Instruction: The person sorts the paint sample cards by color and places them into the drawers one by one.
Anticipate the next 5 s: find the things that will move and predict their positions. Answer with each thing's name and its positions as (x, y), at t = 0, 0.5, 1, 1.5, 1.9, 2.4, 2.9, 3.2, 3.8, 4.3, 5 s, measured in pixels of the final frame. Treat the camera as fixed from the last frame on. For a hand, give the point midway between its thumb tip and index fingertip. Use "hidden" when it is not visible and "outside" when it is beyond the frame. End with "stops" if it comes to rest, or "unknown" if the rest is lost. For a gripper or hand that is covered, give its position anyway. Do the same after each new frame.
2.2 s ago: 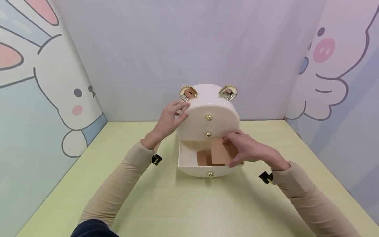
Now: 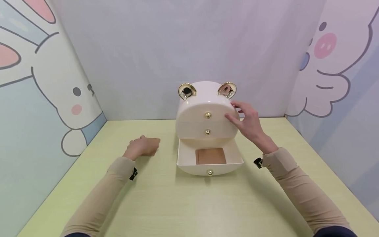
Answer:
tan paint sample card: (149, 147) (148, 146) (150, 145) (151, 146) (150, 145) (150, 146) (153, 145) (156, 144) (173, 145) (191, 148) (203, 153)
left hand: (148, 146) (144, 144) (145, 143) (151, 147) (153, 146) (153, 148) (157, 146) (160, 146) (176, 149) (194, 153) (202, 155)

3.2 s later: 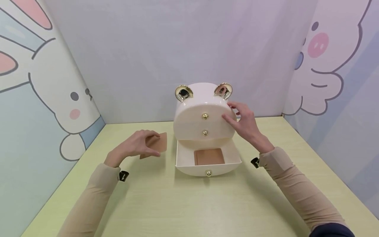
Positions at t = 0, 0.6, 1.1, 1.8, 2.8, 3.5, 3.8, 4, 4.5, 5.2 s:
tan paint sample card: (154, 145) (170, 146) (188, 148) (200, 153) (206, 149) (206, 149) (206, 149) (206, 149) (206, 149) hidden
cream drawer with gold knob: (208, 163) (208, 163) (208, 163) (208, 163) (209, 161) (208, 157) (207, 156) (207, 154) (206, 150) hidden
left hand: (159, 148) (174, 151) (192, 154) (200, 155) (216, 176) (214, 170) (213, 167) (213, 165) (212, 160) unknown

